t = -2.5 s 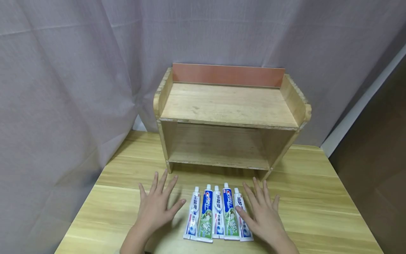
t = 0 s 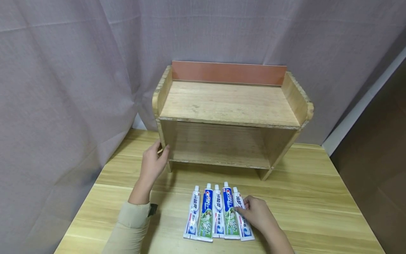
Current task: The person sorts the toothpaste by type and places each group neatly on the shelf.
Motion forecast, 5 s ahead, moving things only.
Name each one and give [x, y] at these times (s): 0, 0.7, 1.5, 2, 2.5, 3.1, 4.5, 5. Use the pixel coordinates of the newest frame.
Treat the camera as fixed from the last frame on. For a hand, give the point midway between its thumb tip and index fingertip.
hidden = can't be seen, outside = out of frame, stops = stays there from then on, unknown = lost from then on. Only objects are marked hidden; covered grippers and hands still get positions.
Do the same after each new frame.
white toothpaste tube: [242, 215] [242, 215] [243, 212] [243, 211] [243, 209] [242, 206] [244, 198] [243, 196]
right hand: [246, 207] [245, 208] [246, 205] [246, 205] [247, 203] [246, 200] [248, 191] [248, 190]

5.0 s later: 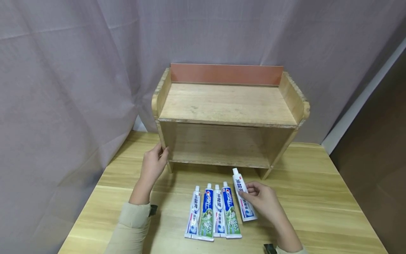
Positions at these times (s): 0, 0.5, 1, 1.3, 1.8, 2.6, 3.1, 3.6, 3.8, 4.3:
white toothpaste tube: [243, 195] [243, 193] [243, 191] [243, 188] [244, 187] [245, 182] [245, 178] [248, 174] [249, 173] [250, 169]
right hand: [248, 189] [248, 187] [248, 185] [248, 183] [249, 181] [251, 177] [250, 173] [254, 170] [255, 168] [256, 165]

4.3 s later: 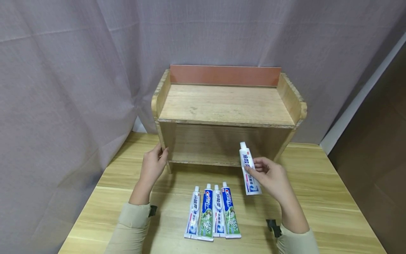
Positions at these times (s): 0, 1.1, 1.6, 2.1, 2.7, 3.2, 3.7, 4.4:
white toothpaste tube: [249, 169] [251, 161] [252, 157] [252, 155] [254, 147] [254, 137] [256, 132] [257, 117]
right hand: [255, 165] [256, 158] [257, 153] [257, 152] [259, 144] [260, 135] [261, 129] [263, 115]

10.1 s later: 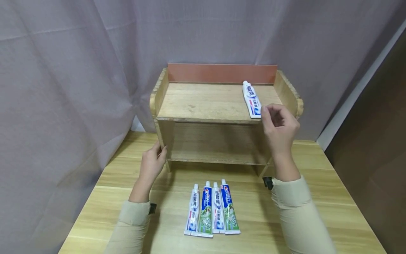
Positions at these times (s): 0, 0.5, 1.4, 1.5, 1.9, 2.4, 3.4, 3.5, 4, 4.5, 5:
right hand: [271, 108] [270, 119] [254, 141] [251, 143] [238, 156] [236, 163] [235, 175] [235, 176] [232, 181] [229, 186] [230, 188]

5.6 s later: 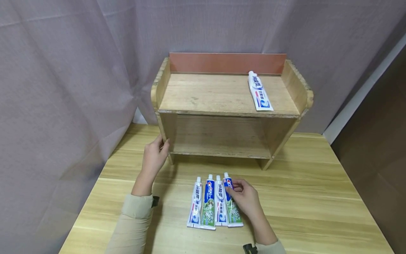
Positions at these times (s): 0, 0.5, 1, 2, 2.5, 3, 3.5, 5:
right hand: [235, 184] [235, 187] [235, 191] [236, 196] [236, 195] [236, 193] [236, 193] [236, 189]

